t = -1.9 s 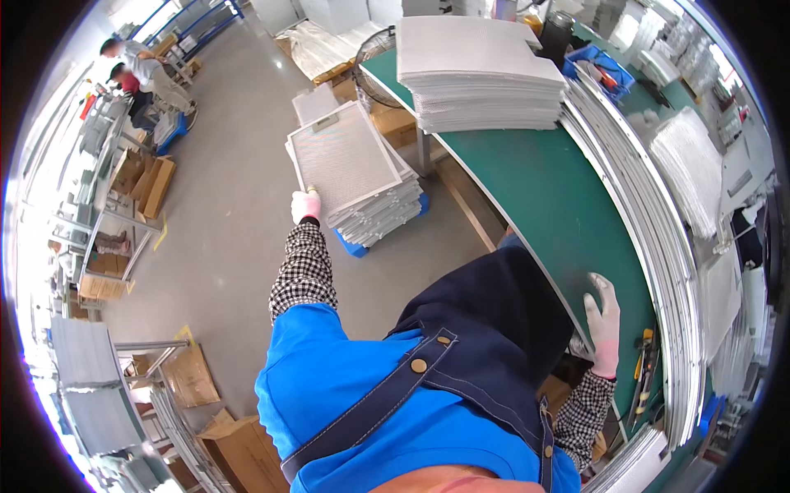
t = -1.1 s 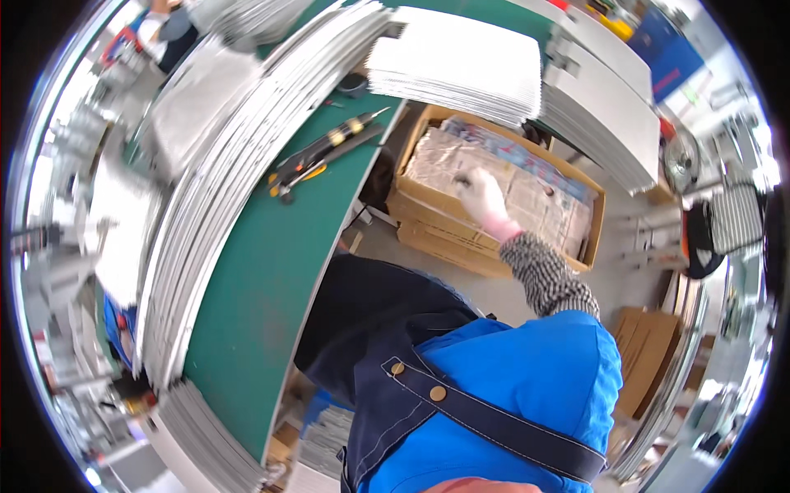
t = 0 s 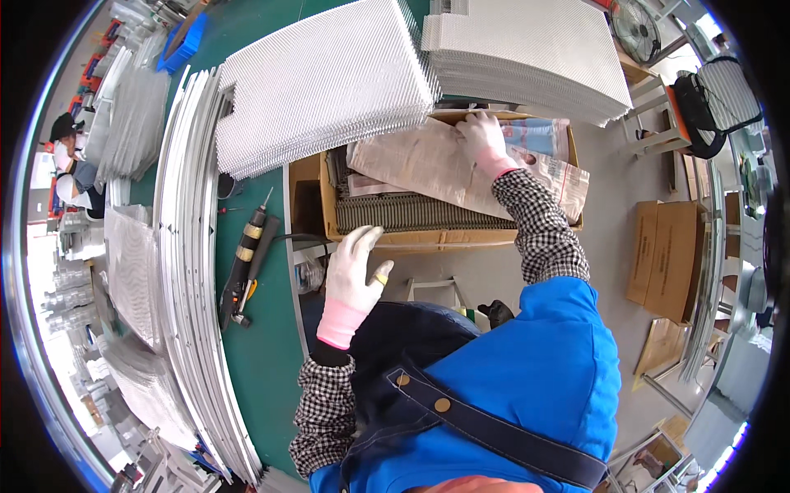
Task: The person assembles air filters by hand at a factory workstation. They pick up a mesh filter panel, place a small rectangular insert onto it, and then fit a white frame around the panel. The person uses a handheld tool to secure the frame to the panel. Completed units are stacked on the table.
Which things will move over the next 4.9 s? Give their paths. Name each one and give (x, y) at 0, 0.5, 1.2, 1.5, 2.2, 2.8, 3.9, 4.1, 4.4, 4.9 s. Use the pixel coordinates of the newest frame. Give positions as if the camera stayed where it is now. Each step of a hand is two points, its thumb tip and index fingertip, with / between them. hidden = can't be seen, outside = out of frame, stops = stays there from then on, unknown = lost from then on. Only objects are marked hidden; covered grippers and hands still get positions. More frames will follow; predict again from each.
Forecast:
newspaper packing sheet: (457, 166) (397, 254) (346, 315) (350, 342) (456, 224) (481, 109) (464, 107) (460, 106) stops
left hand: (389, 267)/(377, 227) (393, 271)/(354, 232) (356, 306)/(334, 288) (290, 344)/(305, 315) (459, 309)/(445, 261) (390, 312)/(400, 300) (380, 314)/(382, 303) (385, 319)/(385, 306) (381, 327)/(379, 313) (363, 333)/(362, 320)
right hand: (461, 140)/(462, 130) (362, 247)/(343, 212) (332, 240)/(313, 256) (289, 298)/(303, 302) (439, 221)/(436, 200) (485, 107)/(490, 97) (470, 121)/(473, 107) (410, 168)/(404, 155) (357, 194)/(350, 171) (370, 186)/(361, 150)

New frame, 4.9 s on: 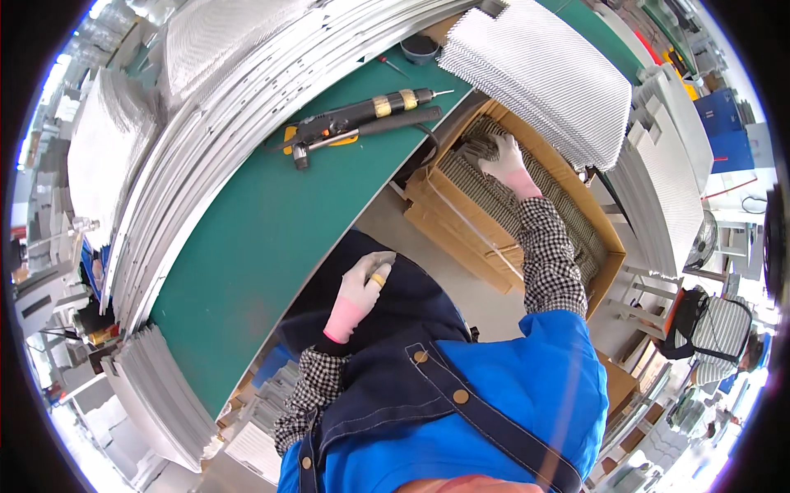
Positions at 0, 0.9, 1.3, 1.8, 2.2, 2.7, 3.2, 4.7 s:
stack of gray plastic inserts: (479, 148) (302, 208) (213, 250) stops
left hand: (387, 268)/(390, 256) (214, 282)/(216, 257) (190, 299)/(186, 295) (276, 223)/(258, 197) (464, 201)/(475, 175) (491, 193)/(505, 181) (485, 197)/(499, 181) (492, 199)/(503, 179)
right hand: (476, 163)/(490, 133) (208, 242)/(210, 221) (319, 227)/(316, 217) (488, 185)/(496, 163) (488, 189)/(502, 161) (516, 225)/(529, 197) (514, 219)/(523, 196) (526, 216)/(551, 196)

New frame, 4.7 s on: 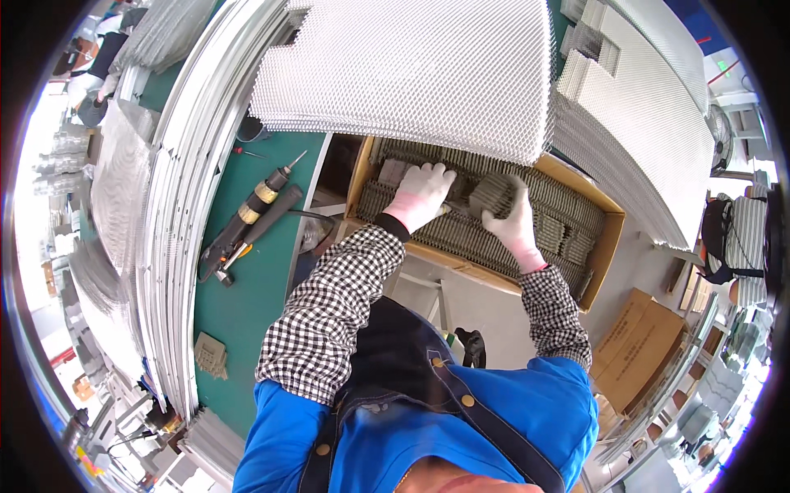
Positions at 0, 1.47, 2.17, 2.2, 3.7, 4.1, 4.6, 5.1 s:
stack of gray plastic inserts: (491, 195) hidden (216, 306) stops
stack of gray plastic inserts: hidden hidden (454, 174) (422, 189) (461, 171) (472, 178) (230, 274) (275, 268)
left hand: (443, 205)/(446, 179) (428, 234)/(424, 220) (399, 186)/(395, 163) (408, 181)/(407, 157) (461, 194)/(452, 157) (463, 203)/(462, 158) (260, 273)/(217, 279) (287, 273)/(257, 264)
right hand: (487, 211)/(511, 176) (222, 319)/(218, 318) (383, 229)/(372, 214) (433, 188)/(429, 166) (468, 190)/(470, 153) (476, 197)/(488, 159) (257, 257)/(201, 251) (263, 252)/(246, 263)

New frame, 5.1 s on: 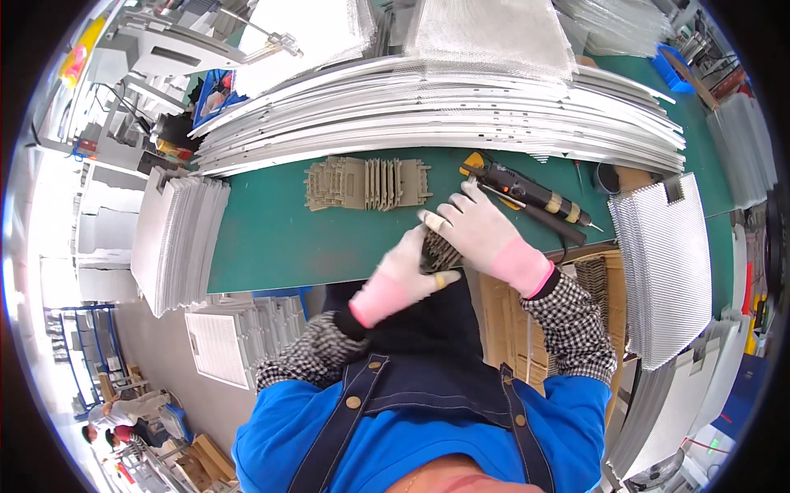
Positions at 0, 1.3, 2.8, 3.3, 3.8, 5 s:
stack of gray plastic inserts: (441, 250) (448, 217) hidden (438, 195) stops
stack of gray plastic inserts: (539, 387) (539, 387) (539, 387) (539, 387) (536, 402) (524, 400)
left hand: (451, 267)/(429, 227) (410, 201)/(427, 194) (371, 169)/(368, 143) (544, 316)/(569, 296) (536, 404)/(562, 396) (527, 401)/(551, 390)
right hand: (449, 231)/(426, 215) (452, 203)/(438, 204) (405, 169)/(395, 156) (552, 427)/(574, 408) (537, 433)/(557, 422) (534, 426)/(561, 407)

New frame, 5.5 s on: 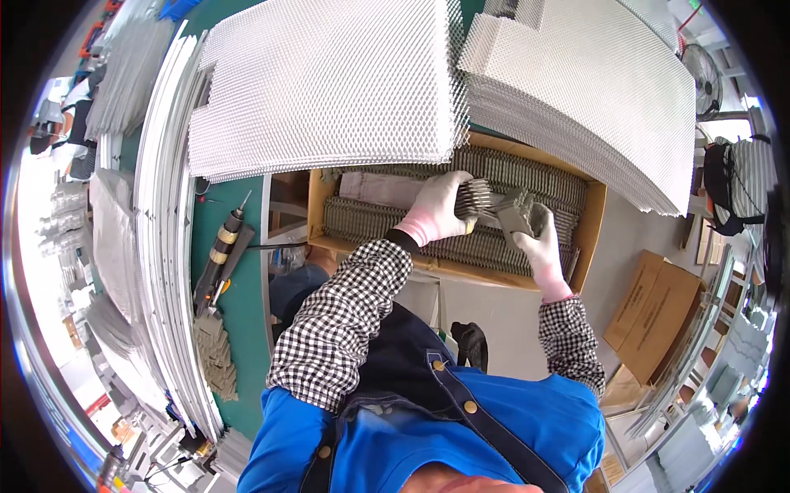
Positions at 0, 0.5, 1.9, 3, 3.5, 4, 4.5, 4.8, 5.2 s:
stack of gray plastic inserts: (516, 213) (514, 204) (538, 203) (449, 204) (252, 305) (247, 256) (249, 268) (241, 260) hidden
stack of gray plastic inserts: (475, 200) (473, 206) (497, 211) (386, 204) (264, 321) (264, 292) (256, 291) (256, 291) hidden
left hand: (470, 213)/(466, 179) (465, 223)/(464, 187) (477, 229)/(480, 197) (364, 227)/(356, 205) (256, 343)/(244, 332) (254, 316)/(242, 291) (258, 344)/(237, 321) (248, 333)/(213, 319) (265, 261)/(229, 247)
right hand: (515, 234)/(531, 203) (517, 217)/(517, 187) (540, 214)/(534, 191) (461, 224)/(436, 177) (261, 304)/(241, 300) (263, 256)/(228, 225) (269, 273)/(237, 250) (252, 255)/(233, 243) (236, 236)/(236, 224)

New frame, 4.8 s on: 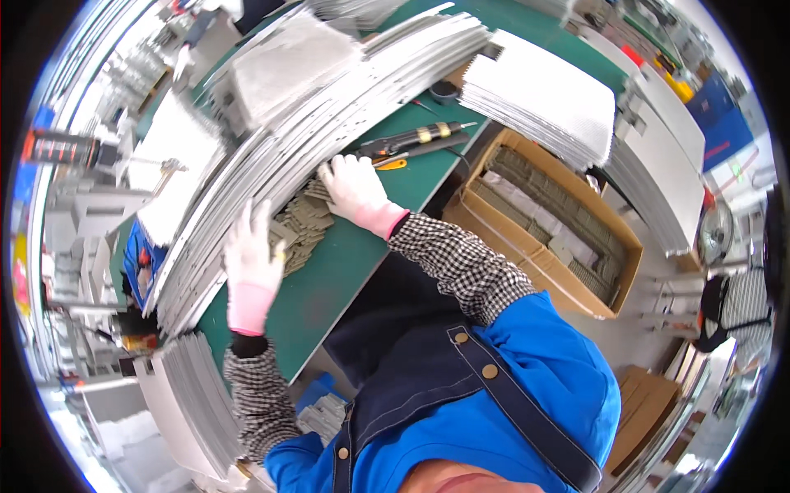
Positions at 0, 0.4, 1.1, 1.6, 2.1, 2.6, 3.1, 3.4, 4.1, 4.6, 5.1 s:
stack of gray plastic inserts: (606, 267) (606, 267) (596, 265) (595, 270) (597, 269) (561, 207) (413, 219) (296, 233) stops
single gray plastic insert: (562, 250) (562, 250) (562, 250) (562, 250) (571, 245) (527, 195) (317, 294) (264, 251) (265, 229) hidden hidden
left hand: (277, 247)/(265, 200) (368, 190)/(363, 150) (401, 179)/(390, 144) (544, 250)/(557, 234) (535, 270)/(539, 262) (495, 244)/(500, 232) (323, 290)/(314, 291) (273, 259)/(251, 254) (257, 226)/(245, 196) (251, 339)/(237, 330) (172, 322)/(151, 322)
right hand: (333, 192)/(329, 169) (339, 165)/(346, 157) (594, 283)/(597, 258) (597, 290)/(588, 267) (594, 290)/(591, 266) (551, 245)/(569, 193) (317, 209)/(309, 220) (305, 182)/(280, 202) (313, 201)/(293, 167) (296, 126)/(307, 111) outside

